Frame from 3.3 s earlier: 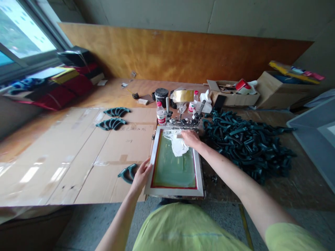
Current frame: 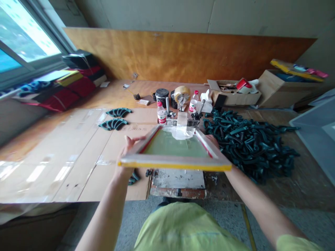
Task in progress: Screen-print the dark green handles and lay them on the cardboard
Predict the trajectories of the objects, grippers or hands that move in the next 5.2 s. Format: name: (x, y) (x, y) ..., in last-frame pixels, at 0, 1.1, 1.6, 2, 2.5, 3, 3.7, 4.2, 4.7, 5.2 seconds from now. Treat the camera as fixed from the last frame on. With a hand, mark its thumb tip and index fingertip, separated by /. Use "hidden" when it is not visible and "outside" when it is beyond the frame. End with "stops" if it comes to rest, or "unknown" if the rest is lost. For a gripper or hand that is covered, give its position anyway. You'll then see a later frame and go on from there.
screen-printing frame with green mesh: (176, 147) (174, 161) (174, 153) (178, 114) (180, 115) (180, 115) (177, 143) (175, 160) stops
small wooden squeegee: (182, 120) (181, 149) (181, 121) (181, 121) (181, 121) (181, 121) (181, 121) (180, 133) (181, 143) (182, 124)
dark green handle: hidden hidden hidden (183, 147) (125, 185) (115, 183) stops
left hand: (129, 137)/(144, 139) (152, 163)/(152, 159) (138, 144)/(148, 146) (140, 122)/(148, 121) (125, 183)/(133, 183) (124, 179)/(122, 190) (133, 134)/(147, 136) (152, 164)/(150, 158) (152, 164)/(152, 159) (143, 153)/(148, 151)
right hand: (201, 139)/(199, 139) (186, 150)/(182, 151) (192, 122)/(192, 116) (189, 150)/(188, 147) (208, 160)/(206, 159) (202, 153)/(201, 149) (199, 142)/(195, 138) (183, 137)/(181, 136) (187, 145)/(183, 147) (186, 126)/(184, 115)

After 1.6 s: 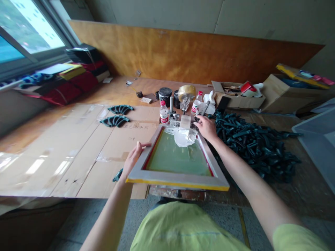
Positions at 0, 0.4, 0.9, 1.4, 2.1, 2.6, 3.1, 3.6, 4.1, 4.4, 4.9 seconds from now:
screen-printing frame with green mesh: (178, 155) (184, 115) (186, 116) (186, 116) (181, 145) (176, 161) (176, 161) (178, 160) (185, 115) (187, 118) (187, 118)
small wooden squeegee: (185, 123) (185, 123) (185, 123) (185, 123) (185, 123) (183, 134) (184, 144) (185, 125) hidden hidden hidden
dark green handle: hidden (185, 148) (125, 183) (115, 181) stops
dark green handle: hidden hidden hidden (203, 151) hidden hidden hidden hidden (186, 148) (167, 165) (111, 198)
left hand: (141, 143)/(150, 145) (145, 121)/(152, 121) (125, 182)/(133, 182) (124, 177)/(121, 188) (138, 133)/(150, 135) (154, 164)/(151, 157) (153, 164)/(153, 159) (145, 153)/(150, 150) (144, 120)/(154, 122) (168, 166)/(172, 170) (114, 193)/(123, 191)
right hand: (195, 124)/(196, 118) (190, 152)/(189, 148) (210, 162)/(207, 162) (204, 155)/(202, 151) (201, 144)/(197, 139) (186, 138)/(184, 137) (190, 147)/(185, 148) (189, 127)/(188, 116) (188, 151)/(189, 147) (175, 172)/(173, 169) (214, 149)/(214, 145)

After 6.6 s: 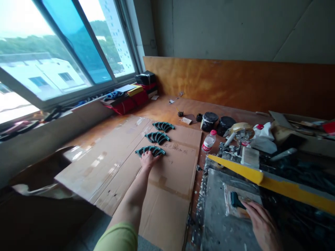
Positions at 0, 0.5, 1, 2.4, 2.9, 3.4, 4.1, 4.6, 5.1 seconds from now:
screen-printing frame with green mesh: (267, 183) (267, 183) (264, 219) (245, 232) (278, 175) (278, 174) (278, 174) (278, 174) (258, 226)
small wooden squeegee: (250, 158) (250, 158) (250, 158) (247, 170) hidden hidden hidden hidden (247, 163)
dark green handle: (240, 202) (234, 201) hidden hidden (236, 199) (236, 198) (206, 206) (177, 214) (177, 214)
dark green handle: hidden hidden hidden hidden hidden hidden (280, 221) (245, 204) hidden
left hand: (160, 156)/(153, 154) (175, 155)/(171, 152) (212, 179)/(213, 183) (210, 206)/(202, 191) (220, 168)/(220, 166) (253, 250)/(246, 248) unknown
right hand: (251, 214)/(242, 203) (230, 208)/(226, 193) (288, 207)/(277, 197) (252, 176)/(251, 162) (252, 209)/(250, 206) (249, 210)/(246, 207) (292, 233)/(290, 228) (250, 211)/(241, 204) (274, 208)/(263, 196)

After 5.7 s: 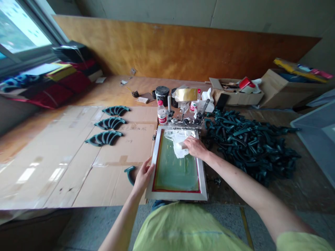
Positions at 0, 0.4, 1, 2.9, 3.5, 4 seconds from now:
screen-printing frame with green mesh: (177, 162) (177, 163) (181, 150) (179, 158) (177, 163) (177, 163)
small wooden squeegee: (184, 144) (184, 147) (185, 121) (185, 121) (187, 151) (188, 150)
left hand: (154, 164)/(152, 159) (154, 164)/(152, 159) (136, 139)/(148, 141) (139, 149)/(149, 149) (153, 166)/(151, 160) (154, 166)/(150, 160)
right hand: (189, 146)/(186, 147) (190, 150)/(185, 151) (202, 124)/(201, 121) (204, 141)/(199, 137) (192, 150)/(187, 153) (188, 152)/(184, 151)

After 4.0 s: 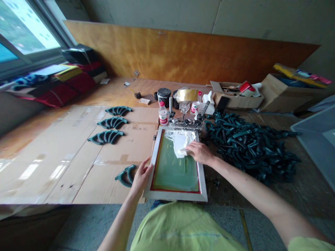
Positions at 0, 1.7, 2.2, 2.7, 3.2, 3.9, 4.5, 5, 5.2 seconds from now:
screen-printing frame with green mesh: (177, 163) (181, 115) (181, 115) (179, 151) (177, 162) (176, 163) (186, 123) (175, 116) (175, 116)
small wooden squeegee: (188, 150) hidden hidden (186, 122) (184, 136) (187, 153) hidden hidden hidden
dark green handle: hidden (218, 153) (185, 150) hidden hidden hidden (186, 150) (166, 166) (126, 178)
right hand: (187, 152)/(183, 151) (216, 157)/(217, 154) (187, 154)/(187, 150) (201, 143)/(199, 140) (186, 140)/(185, 139) (188, 153)/(184, 152) (201, 140)/(200, 139) (179, 172)/(177, 168) (228, 167)/(219, 162)

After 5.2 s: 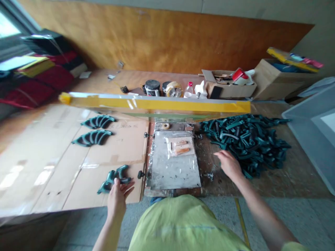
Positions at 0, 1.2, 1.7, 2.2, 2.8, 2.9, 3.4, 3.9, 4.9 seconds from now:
screen-printing frame with green mesh: (165, 110) (165, 110) (165, 110) (172, 158) (176, 158) (176, 158) (173, 159) (180, 116) (187, 104)
small wooden squeegee: hidden hidden hidden (178, 121) (179, 149) (181, 145) (175, 131) hidden hidden
dark green handle: (117, 179) (102, 189) (99, 190) stops
dark green handle: hidden (188, 146) (177, 146) hidden hidden hidden hidden (179, 145) (98, 206)
left hand: (120, 178)/(126, 179) (109, 188)/(115, 193) (119, 132)/(126, 130) (138, 159)/(142, 153) (144, 163)/(145, 156) (144, 163)/(145, 157) (143, 162)/(143, 156) (115, 118)/(132, 119) (99, 205)/(109, 202)
right hand: (222, 159)/(213, 155) (192, 149)/(188, 147) (183, 149)/(177, 144) (185, 124)/(185, 113) (184, 149)/(180, 152) (182, 147)/(179, 149) (175, 136)/(171, 129) (191, 139)/(190, 135) (224, 164)/(225, 164)

